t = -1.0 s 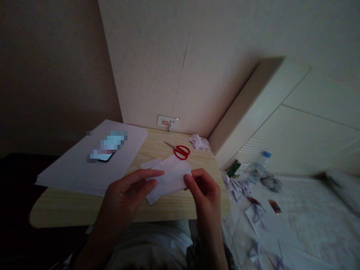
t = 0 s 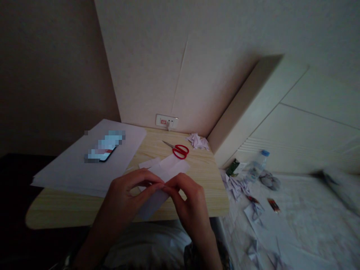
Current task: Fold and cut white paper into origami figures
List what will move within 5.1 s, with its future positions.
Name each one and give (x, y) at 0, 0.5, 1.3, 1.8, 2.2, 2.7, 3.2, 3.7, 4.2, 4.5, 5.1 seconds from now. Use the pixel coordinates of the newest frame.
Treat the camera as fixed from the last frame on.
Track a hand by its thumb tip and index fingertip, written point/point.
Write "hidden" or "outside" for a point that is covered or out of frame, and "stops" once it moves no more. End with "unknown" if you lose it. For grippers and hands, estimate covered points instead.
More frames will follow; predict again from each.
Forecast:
small folded white paper: (154, 201) (165, 194) (166, 193) (165, 200) (159, 182) (165, 192) (164, 198) (158, 187) (174, 192) (176, 189) (166, 181)
left hand: (162, 183)/(163, 188) (162, 178)/(160, 180) (160, 179)/(156, 181) (164, 180)/(163, 188) (151, 170)/(148, 174) (159, 181)/(157, 185) (163, 186)/(163, 193) (148, 177)/(149, 182) (158, 184)/(160, 188) (155, 177)/(156, 176) (153, 178)/(151, 183)
right hand: (164, 186)/(164, 197) (173, 182)/(177, 190) (173, 180)/(170, 190) (166, 183)/(167, 197) (176, 181)/(175, 194) (180, 181)/(180, 191) (170, 188)/(168, 194) (195, 177)/(194, 181) (181, 180)/(181, 191) (184, 177)/(185, 188) (188, 175)/(183, 193)

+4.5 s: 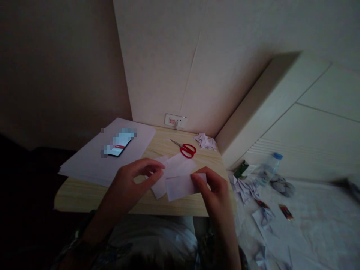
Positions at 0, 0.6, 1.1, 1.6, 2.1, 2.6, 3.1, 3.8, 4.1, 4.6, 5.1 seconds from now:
small folded white paper: (184, 186) (174, 178) (175, 173) (172, 177) (173, 187) (168, 186) (160, 183) (146, 177) (152, 183) (147, 186) (152, 176)
left hand: (164, 173)/(165, 173) (163, 175)/(161, 179) (167, 176)/(165, 174) (164, 171)/(162, 167) (175, 181)/(173, 178) (158, 185)/(161, 182) (165, 180)/(162, 177) (160, 176)/(160, 176) (166, 183)/(167, 184) (161, 180)/(164, 184) (169, 189)/(167, 187)
right hand: (191, 175)/(192, 186) (196, 174)/(190, 190) (195, 173)/(193, 188) (179, 185)/(182, 195) (180, 180)/(184, 188) (183, 181)/(186, 187) (172, 190)/(173, 200) (171, 175)/(166, 186) (186, 166)/(181, 167) (184, 154)/(186, 149) (185, 153)/(187, 149)

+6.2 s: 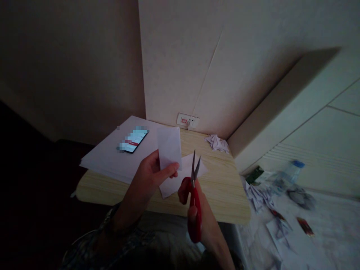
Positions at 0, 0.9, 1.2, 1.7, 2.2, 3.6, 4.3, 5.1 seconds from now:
small folded white paper: (170, 149) (175, 151) (174, 150) (175, 150) (175, 151) (177, 152) (176, 152) (173, 153)
red-handled scissors: (193, 191) (190, 196) (190, 196) (190, 196) (190, 195) (193, 196) (192, 196) (203, 171)
left hand: (180, 164)/(174, 163) (185, 166)/(178, 162) (185, 166)/(179, 161) (186, 165)/(179, 161) (186, 166)/(179, 161) (187, 168)/(180, 165) (186, 167)/(179, 165) (180, 162)/(172, 153)
right hand: (191, 206)/(182, 198) (187, 201)/(179, 201) (189, 205)/(180, 202) (179, 196)/(181, 201) (180, 195)/(181, 201) (190, 201)/(186, 204) (180, 192)/(186, 203) (203, 176)/(203, 171)

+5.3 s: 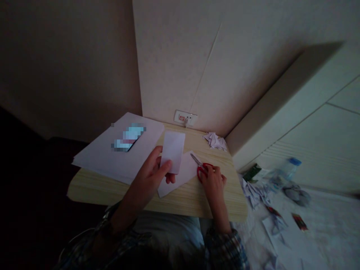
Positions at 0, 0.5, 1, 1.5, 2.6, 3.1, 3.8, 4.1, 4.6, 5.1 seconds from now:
small folded white paper: (172, 152) (186, 175) (186, 179) (183, 188) (185, 177) (184, 174) (184, 173) (185, 177) (187, 184) (187, 183)
left hand: (173, 160)/(170, 161) (183, 175)/(187, 174) (186, 177)/(188, 179) (180, 169)/(180, 157) (178, 173)/(174, 172) (176, 171)/(170, 170) (177, 171)/(178, 166) (178, 173)/(179, 171) (180, 172)/(180, 180) (180, 172)/(175, 177)
right hand: (203, 173)/(203, 167) (200, 173)/(200, 164) (198, 172)/(198, 184) (190, 176)/(188, 188) (198, 181)/(188, 175) (199, 184)/(185, 174) (194, 180)/(189, 180) (194, 180)/(190, 181) (197, 180)/(195, 183) (202, 177)/(203, 185)

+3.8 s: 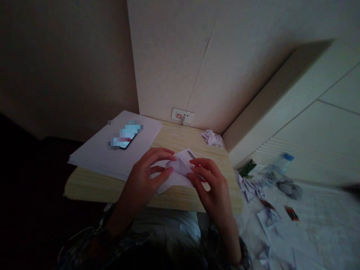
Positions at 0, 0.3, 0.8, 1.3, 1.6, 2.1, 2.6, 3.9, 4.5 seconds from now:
small folded white paper: (180, 168) (182, 172) (183, 179) (184, 177) (184, 177) (185, 178) (183, 178) (182, 171) (183, 178)
left hand: (173, 166)/(175, 161) (174, 168)/(175, 166) (176, 167)/(177, 175) (176, 167)/(171, 172) (175, 166)/(172, 166) (176, 167)/(174, 153) (177, 170)/(175, 155) (178, 169)/(176, 159) (177, 171)/(179, 175)
right hand: (190, 174)/(186, 175) (190, 175)/(186, 176) (193, 174)/(191, 178) (198, 172)/(198, 179) (200, 173)/(200, 174) (200, 172)/(199, 170) (198, 174)/(198, 167) (190, 179)/(188, 182) (191, 176)/(188, 176)

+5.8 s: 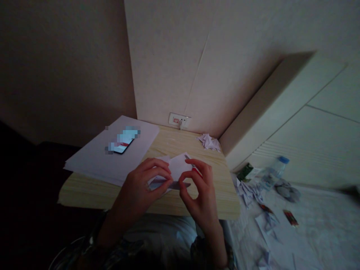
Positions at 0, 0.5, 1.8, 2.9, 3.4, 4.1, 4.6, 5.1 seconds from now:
small folded white paper: (174, 184) (169, 182) (174, 179) (167, 172) (169, 171) (175, 178) (177, 179) (174, 184)
left hand: (169, 177)/(171, 182) (165, 174)/(165, 177) (169, 180)/(171, 177) (163, 168)/(159, 163) (163, 166)/(160, 155) (167, 180)/(169, 172) (169, 190)/(172, 174) (168, 176)/(166, 184)
right hand: (183, 182)/(180, 182) (183, 179)/(182, 179) (188, 175)/(186, 181) (182, 181)/(176, 173) (176, 183)/(173, 178) (191, 176)/(189, 177) (189, 177)/(186, 178) (186, 179)/(187, 172)

